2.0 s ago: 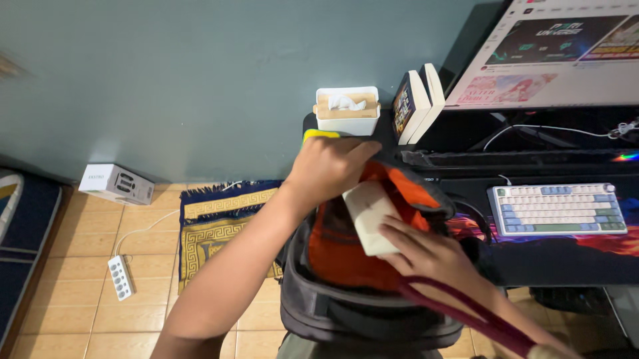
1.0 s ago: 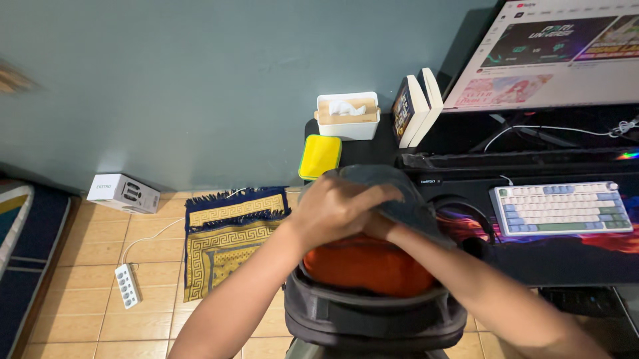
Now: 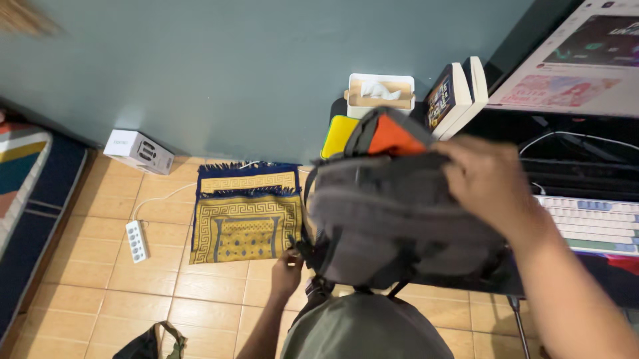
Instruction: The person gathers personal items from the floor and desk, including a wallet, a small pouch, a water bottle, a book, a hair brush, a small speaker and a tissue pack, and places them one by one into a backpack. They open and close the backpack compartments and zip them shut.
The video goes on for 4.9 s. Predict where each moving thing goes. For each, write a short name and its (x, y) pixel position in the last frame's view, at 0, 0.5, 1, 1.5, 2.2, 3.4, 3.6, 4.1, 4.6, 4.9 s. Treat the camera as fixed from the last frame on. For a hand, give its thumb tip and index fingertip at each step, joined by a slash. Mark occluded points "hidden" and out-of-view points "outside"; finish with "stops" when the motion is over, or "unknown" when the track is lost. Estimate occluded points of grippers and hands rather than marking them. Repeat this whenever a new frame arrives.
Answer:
gray and teal backpack with orange lining: (399, 204) (404, 199) (422, 187) (387, 245) (395, 250) (410, 222) (414, 223) (415, 222) (397, 221) (383, 227)
pink and black hair brush: hidden hidden (248, 267) (185, 175) (430, 163) (433, 214) (416, 186) hidden hidden hidden
left hand: (303, 258)/(296, 254) (330, 281)/(320, 268) (224, 280)/(227, 285) (201, 229)/(208, 222) (352, 199)/(363, 192) (426, 127)/(433, 114) (429, 136)/(440, 125) (428, 163)/(443, 153) (340, 278)/(347, 231) (323, 227)/(321, 232)
right hand: (450, 164)/(437, 148) (442, 132)/(436, 121) (467, 130)/(464, 126) (421, 214)/(415, 195) (465, 231)/(532, 121) (458, 246)/(446, 220) (426, 217)/(415, 191) (409, 202)/(395, 186) (461, 302)/(458, 234) (444, 249)/(442, 227)

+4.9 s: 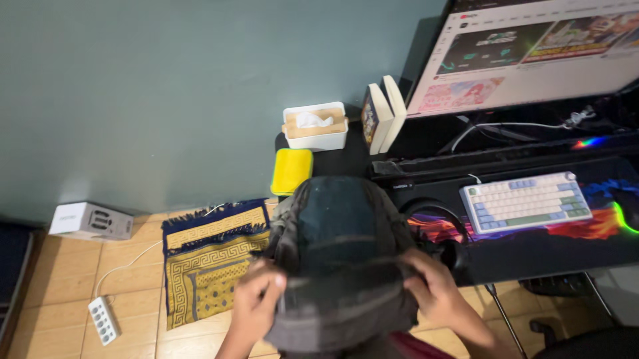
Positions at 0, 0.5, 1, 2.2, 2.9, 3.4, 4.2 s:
gray and teal backpack with orange lining: (341, 264) (355, 254) (337, 247) (449, 275) hidden hidden (415, 331)
left hand: (283, 274)/(283, 279) (269, 183)/(275, 190) (253, 184)/(261, 188) (396, 297)/(410, 288) (600, 285)/(612, 267) (607, 266)/(595, 247) (552, 299)/(560, 235)
right hand: (401, 276)/(398, 254) (435, 204)/(427, 186) (413, 202)/(403, 184) (465, 306)/(466, 279) (615, 289)/outside (622, 233)/outside (561, 307)/(578, 250)

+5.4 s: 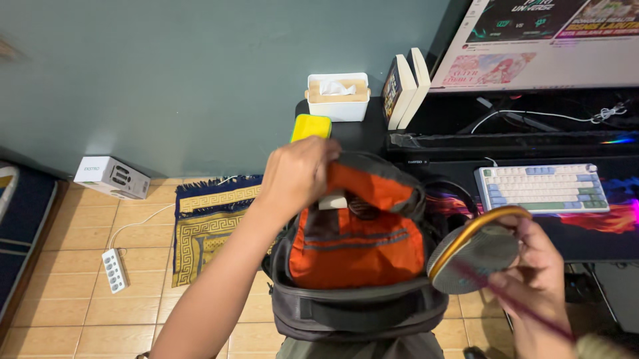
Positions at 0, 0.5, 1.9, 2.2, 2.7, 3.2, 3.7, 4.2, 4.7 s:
gray and teal backpack with orange lining: (354, 249) (355, 251) (358, 246) (366, 243) (367, 243) (365, 242) (357, 240) (357, 244) (349, 250)
small gray speaker with orange clip: (477, 252) (392, 291) hidden hidden hidden hidden hidden hidden hidden
left hand: (324, 155)/(333, 152) (343, 151)/(346, 150) (325, 265)/(331, 263) (364, 295)/(375, 283) (416, 210)/(430, 202) (421, 211)/(425, 214) (438, 259)/(426, 251) (359, 255)/(350, 243) (335, 278)/(324, 255)
right hand: (495, 274)/(501, 223) (411, 330)/(393, 243) (403, 297)/(392, 280) (444, 235)/(433, 217) (437, 242)/(438, 238) (441, 265)/(447, 267) (446, 258)/(441, 242) (432, 256)/(430, 243) (362, 283)/(363, 264)

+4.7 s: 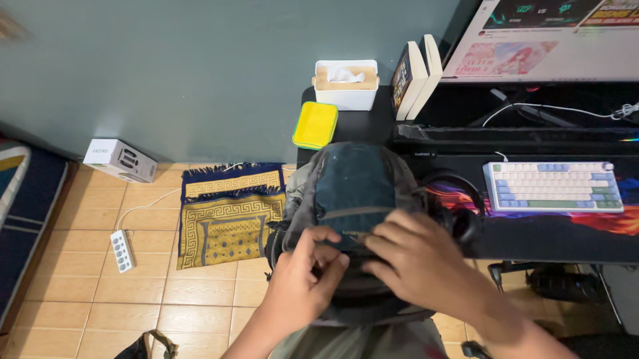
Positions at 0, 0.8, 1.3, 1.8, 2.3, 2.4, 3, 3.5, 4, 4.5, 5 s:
gray and teal backpack with orange lining: (357, 234) (367, 232) (382, 235) (384, 238) (383, 241) (385, 240) (391, 236) (374, 245) (371, 250) stops
Act of Money book: (408, 81) (408, 81) (408, 81) (408, 81) (408, 81) (408, 81) (408, 81) (408, 81) (415, 92) (416, 87) (454, 87)
left hand: (343, 261)/(333, 238) (288, 249)/(274, 240) (313, 260)/(311, 255) (324, 213)/(322, 204) (316, 230)/(312, 224) (320, 226)/(315, 228) (327, 203)/(324, 204) (328, 293)/(332, 273) (352, 231)/(358, 213) (376, 180)/(379, 164) (384, 152)/(361, 111)
right hand: (371, 267)/(373, 248) (389, 271)/(392, 260) (331, 268)/(335, 266) (340, 272)/(340, 263) (342, 280)/(344, 279) (342, 280)/(345, 279) (346, 278)/(346, 274) (432, 105)/(439, 94) (410, 97)/(433, 82) (406, 93)/(417, 69) (455, 91)/(450, 51)

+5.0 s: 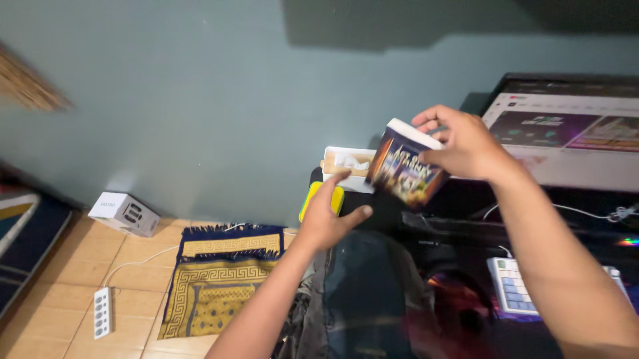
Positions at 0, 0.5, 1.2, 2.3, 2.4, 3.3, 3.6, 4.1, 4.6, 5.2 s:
gray and teal backpack with orange lining: (364, 304) (364, 304) (364, 304) (349, 314) (346, 313) (414, 335) (414, 335) (374, 340) (351, 334) outside
Act of Money book: (409, 165) (384, 288) (410, 257) (528, 280) (542, 297) (523, 300) (527, 296) outside stops
left hand: (365, 211)/(344, 174) (358, 253)/(360, 227) outside/(342, 276) outside outside/(378, 358) (506, 355)/(517, 331) outside/(492, 342) (250, 356)/(263, 350) (254, 328)/(257, 328) outside
right hand: (425, 160)/(418, 128) (472, 232)/(408, 215) (431, 238)/(428, 211) (551, 274)/(560, 259) (563, 290)/(577, 280) (539, 306)/(532, 299) (541, 303)/(540, 315) outside (415, 317)/(405, 303) outside

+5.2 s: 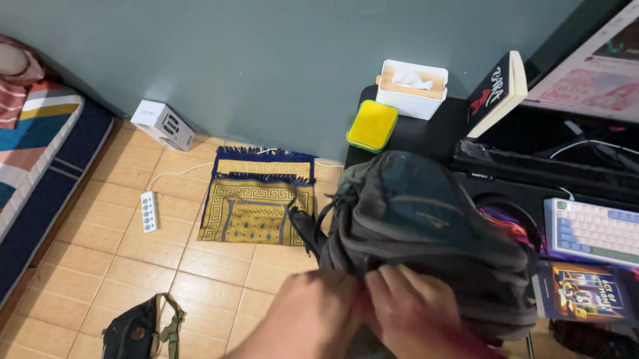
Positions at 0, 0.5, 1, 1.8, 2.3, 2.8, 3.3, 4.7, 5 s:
gray and teal backpack with orange lining: (419, 249) (424, 238) (421, 228) (435, 242) (418, 240) (411, 230) (422, 249) (423, 172) (420, 173)
Act of Money book: (584, 292) (584, 292) (584, 292) (584, 292) (584, 292) (584, 292) (584, 292) (594, 252) (592, 260)
left hand: (359, 308)/(342, 307) (337, 261)/(343, 257) (330, 236)/(332, 234) (468, 302)/(464, 288) (453, 320)/(515, 277) (454, 267)/(503, 253) (418, 271)/(473, 227) (432, 110)/(447, 92) (442, 108)/(455, 93)
right hand: (360, 307)/(373, 288) (352, 288)/(371, 297) (514, 298)/(517, 298) (533, 308)/(534, 308) (497, 278)/(494, 284) (496, 244)/(498, 244) (461, 357)/(453, 324) (628, 284)/(621, 245) (629, 295)/(633, 271)

